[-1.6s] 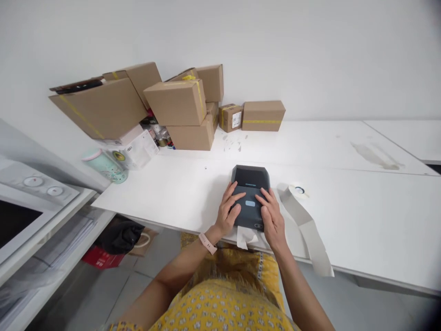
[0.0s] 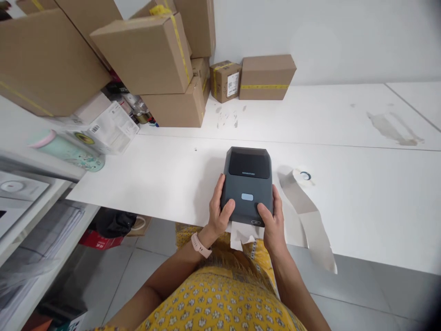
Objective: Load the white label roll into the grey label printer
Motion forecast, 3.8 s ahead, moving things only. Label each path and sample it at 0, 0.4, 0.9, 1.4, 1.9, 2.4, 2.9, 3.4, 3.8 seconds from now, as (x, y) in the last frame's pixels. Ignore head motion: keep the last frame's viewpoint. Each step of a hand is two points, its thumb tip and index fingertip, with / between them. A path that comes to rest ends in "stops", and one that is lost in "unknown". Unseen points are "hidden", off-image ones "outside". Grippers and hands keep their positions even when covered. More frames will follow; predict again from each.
grey label printer: (247, 186) (246, 187) (246, 187) (246, 187) (249, 187) (249, 163) stops
small narrow white paper roll: hidden hidden hidden hidden hidden (244, 188) (244, 184) (245, 183) (282, 179)
left hand: (231, 199)/(223, 176) (221, 219)/(224, 223) (254, 235)/(255, 250) (221, 220)/(223, 237) (218, 194)/(222, 185) (233, 186)/(227, 170) (227, 183)/(221, 158) (224, 183)/(222, 161) (225, 183)/(224, 162)
right hand: (259, 203)/(274, 186) (256, 209)/(246, 196) (257, 211)/(245, 199) (245, 207)/(242, 201) (273, 213)/(280, 177) (280, 99)/(303, 76) (241, 178)/(235, 165) (241, 181)/(236, 177) (278, 183)/(278, 157)

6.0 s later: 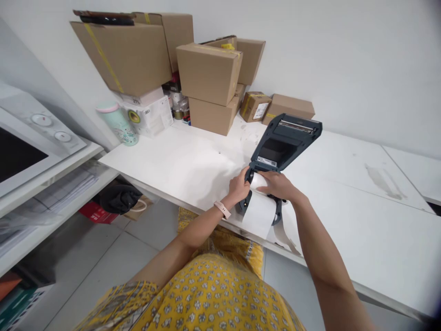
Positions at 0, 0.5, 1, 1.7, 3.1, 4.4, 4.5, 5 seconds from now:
grey label printer: (269, 167) (269, 168) (271, 166) (270, 167) (275, 188) (267, 188) stops
left hand: (245, 183)/(249, 166) (247, 182)/(251, 169) (247, 182)/(251, 168) (247, 182)/(251, 168) (262, 200)/(271, 192) (243, 206)/(242, 198) (241, 212)/(239, 215) (260, 227)/(245, 240)
right hand: (260, 188)/(258, 173) (248, 222)/(250, 202) (248, 217)/(248, 206) (251, 213)/(255, 201) (265, 246)/(261, 240) (278, 203)/(275, 190) (277, 202)/(270, 192) (276, 203)/(269, 193)

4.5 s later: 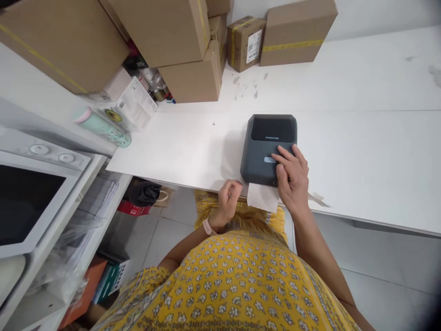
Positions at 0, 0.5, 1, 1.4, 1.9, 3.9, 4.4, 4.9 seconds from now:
grey label printer: (269, 150) (269, 150) (269, 150) (269, 150) (269, 150) (273, 125) stops
large wide white label roll: (267, 144) (267, 144) (267, 144) (267, 144) (267, 144) (267, 144) (266, 144) (367, 136)
left hand: (242, 185)/(243, 188) (265, 197)/(253, 211) (236, 175)/(236, 167) (251, 179)/(242, 157) (246, 178)/(242, 157) (248, 150)/(247, 136) stops
right hand: (281, 165)/(272, 154) (280, 166)/(270, 157) (266, 170)/(267, 161) (261, 174)/(266, 160) (265, 174)/(266, 160) (305, 76)/(349, 26) (260, 153)/(255, 132) (339, 155)/(364, 96)

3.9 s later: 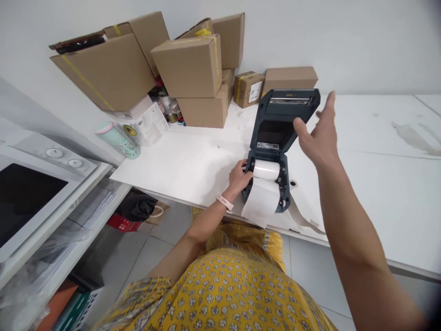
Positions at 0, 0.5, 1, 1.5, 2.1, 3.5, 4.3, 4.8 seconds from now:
small narrow white paper roll: (293, 186) (293, 186) (293, 186) (293, 186) (291, 184) (268, 180) (262, 176) (260, 177)
large wide white label roll: (266, 170) (266, 170) (347, 173) (316, 185) stops
left hand: (249, 174)/(249, 161) (247, 174)/(249, 160) (248, 174)/(249, 160) (247, 173)/(248, 160) (247, 174)/(249, 160) (251, 174)/(250, 160) (257, 174)/(252, 161) (264, 187)/(246, 166)
right hand: (297, 123)/(326, 96) (260, 177)/(256, 158) (328, 185)/(342, 142) (314, 189)/(322, 169) (291, 190)/(290, 173) (258, 176)/(255, 174) (262, 202)/(255, 191) (269, 203)/(262, 195)

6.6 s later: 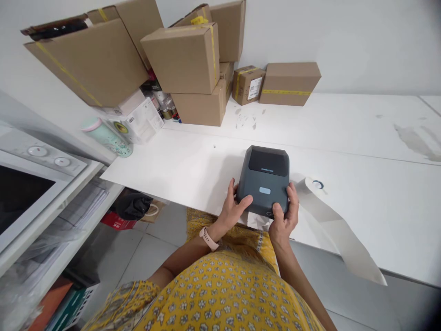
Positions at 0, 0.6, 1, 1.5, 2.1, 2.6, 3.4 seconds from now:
grey label printer: (264, 180) (264, 180) (264, 180) (264, 180) (267, 179) (268, 159) (268, 159)
small narrow white paper roll: (256, 200) (256, 200) (256, 200) (256, 200) (256, 200) (256, 200) (298, 191)
left hand: (251, 194)/(233, 178) (260, 219)/(266, 240) (269, 220)/(264, 243) (254, 219)/(253, 232) (238, 177)/(242, 162) (254, 175)/(245, 153) (248, 176)/(248, 152)
right hand: (276, 204)/(288, 187) (277, 205)/(268, 192) (277, 205)/(267, 193) (272, 202)/(263, 191) (305, 188)/(309, 158) (311, 121)/(323, 97) (289, 186)/(289, 166)

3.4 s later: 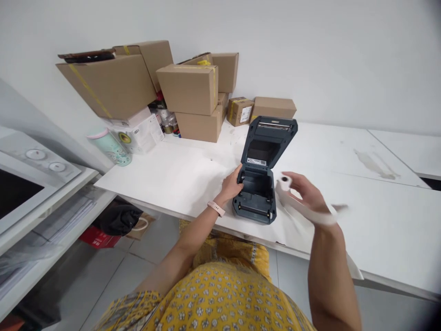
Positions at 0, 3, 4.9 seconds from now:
grey label printer: (259, 171) (257, 169) (259, 181)
small narrow white paper roll: (284, 184) hidden (280, 201)
left hand: (242, 186)/(242, 165) (241, 186)/(241, 167) (250, 146)/(262, 148)
right hand: (277, 192)/(277, 176) (246, 197)/(241, 186) (247, 230)/(241, 217)

